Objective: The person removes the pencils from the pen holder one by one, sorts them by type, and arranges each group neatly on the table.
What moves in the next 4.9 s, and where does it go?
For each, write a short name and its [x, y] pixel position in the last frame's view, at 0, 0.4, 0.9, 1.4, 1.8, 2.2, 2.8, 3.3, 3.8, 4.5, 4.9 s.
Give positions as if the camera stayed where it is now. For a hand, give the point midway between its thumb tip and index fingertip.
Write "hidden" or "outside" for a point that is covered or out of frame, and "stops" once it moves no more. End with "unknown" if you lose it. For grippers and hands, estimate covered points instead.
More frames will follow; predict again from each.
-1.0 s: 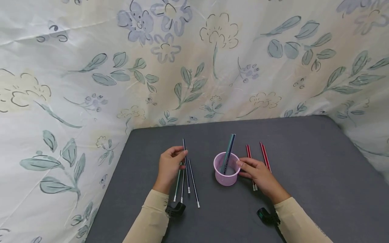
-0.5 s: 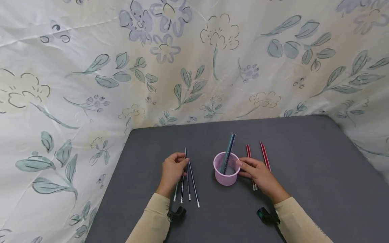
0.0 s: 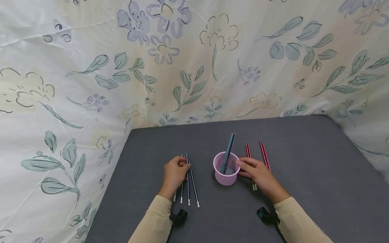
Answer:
dark blue striped pencil: [188, 179] [187, 182] [178, 188] [184, 170] stops
teal pencil: [227, 154] [227, 154] [227, 154] [227, 154] [227, 154] [227, 154] [227, 155] [225, 154] [221, 152] [213, 146] [206, 144]
left hand: [190, 163] [187, 163] [188, 161] [197, 156] [208, 152] [222, 150] [228, 148] [228, 149] [224, 145] [214, 139] [204, 135]

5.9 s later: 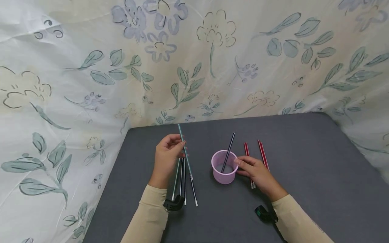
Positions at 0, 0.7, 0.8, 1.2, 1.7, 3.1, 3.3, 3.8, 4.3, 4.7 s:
teal pencil: [185, 152] [172, 162] [170, 165] [166, 171] [167, 175] hidden hidden [168, 174] stops
left hand: [185, 140] [173, 151] [172, 152] [169, 159] [169, 162] [188, 151] [197, 148] [213, 146] [222, 145] [226, 143]

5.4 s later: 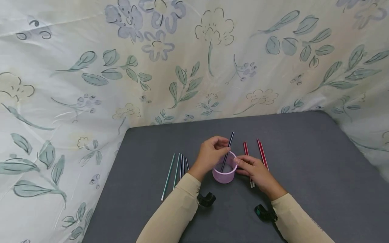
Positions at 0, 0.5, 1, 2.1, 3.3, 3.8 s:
dark blue striped pencil: [227, 152] [225, 150] [223, 146] [195, 137] [191, 171] hidden
left hand: [231, 145] [229, 144] [226, 139] [193, 125] [191, 158] unknown

